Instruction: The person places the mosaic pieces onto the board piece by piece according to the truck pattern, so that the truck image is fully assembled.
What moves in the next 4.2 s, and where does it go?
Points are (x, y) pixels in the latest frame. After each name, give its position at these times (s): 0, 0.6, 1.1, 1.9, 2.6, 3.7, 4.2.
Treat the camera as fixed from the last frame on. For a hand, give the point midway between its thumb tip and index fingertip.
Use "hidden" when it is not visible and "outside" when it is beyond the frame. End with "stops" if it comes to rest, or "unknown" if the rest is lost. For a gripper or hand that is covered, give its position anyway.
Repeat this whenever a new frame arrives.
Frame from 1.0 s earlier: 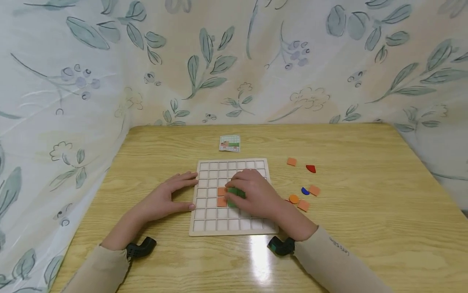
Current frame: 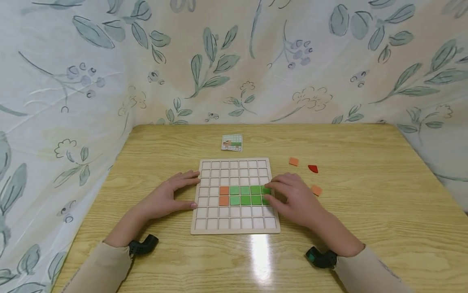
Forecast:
orange square tile: hidden hidden hidden (305, 205) (304, 202) (266, 188) (246, 183)
right hand: (267, 195) (285, 197) (296, 203) (305, 207) (306, 206) (268, 190) (246, 185)

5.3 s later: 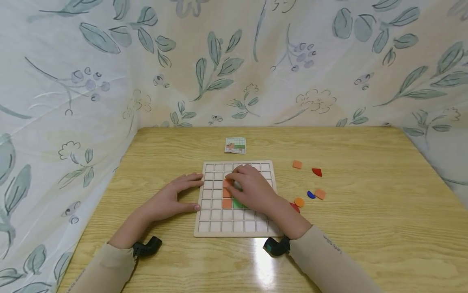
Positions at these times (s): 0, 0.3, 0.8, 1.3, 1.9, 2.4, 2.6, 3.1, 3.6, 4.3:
orange round tile: (299, 202) (299, 202) (299, 202) (299, 202) (299, 202) hidden hidden hidden (296, 195) (296, 190)
right hand: (227, 185) (226, 185) (227, 184) (227, 184) (235, 188) (264, 194) (273, 199) (291, 209) (293, 207) (295, 204)

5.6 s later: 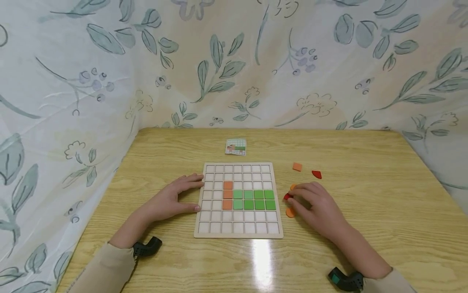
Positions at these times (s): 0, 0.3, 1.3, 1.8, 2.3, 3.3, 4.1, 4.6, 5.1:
red quarter-circle tile: (287, 197) (277, 192) (240, 187) (223, 187) (218, 185) stops
right hand: (290, 200) (279, 196) (239, 189) (223, 189) (218, 187) (218, 188) (225, 189) (247, 183) (279, 179)

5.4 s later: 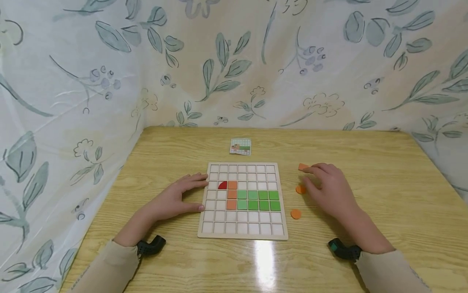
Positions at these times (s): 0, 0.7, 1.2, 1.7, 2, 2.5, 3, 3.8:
red quarter-circle tile: (323, 176) (321, 176) (320, 175) (321, 174) (321, 173) (318, 174) (299, 175) (251, 180)
right hand: (306, 176) (321, 177) (324, 177) (324, 175) (322, 176) (320, 175) (301, 177) (250, 183)

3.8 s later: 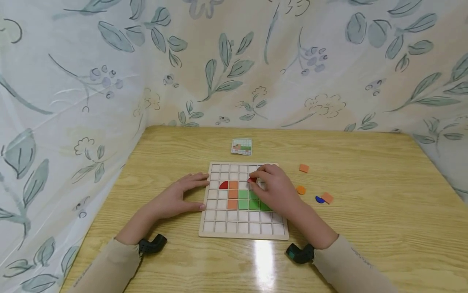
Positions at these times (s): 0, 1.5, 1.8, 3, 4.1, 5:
red quarter-circle tile: (252, 179) (212, 195) stops
right hand: (251, 182) (212, 197) (212, 197) (224, 198) (298, 197) (318, 200)

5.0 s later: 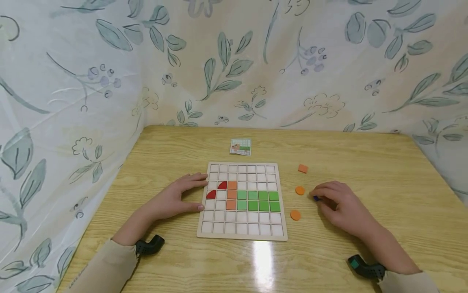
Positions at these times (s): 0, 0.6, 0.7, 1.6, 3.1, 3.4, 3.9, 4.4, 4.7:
blue semicircle tile: (316, 198) (313, 196) (310, 195) (271, 191) (224, 190) (220, 191) (220, 194) (220, 195) hidden
right hand: (316, 200) (311, 200) (309, 199) (271, 194) (219, 193) (216, 193) stops

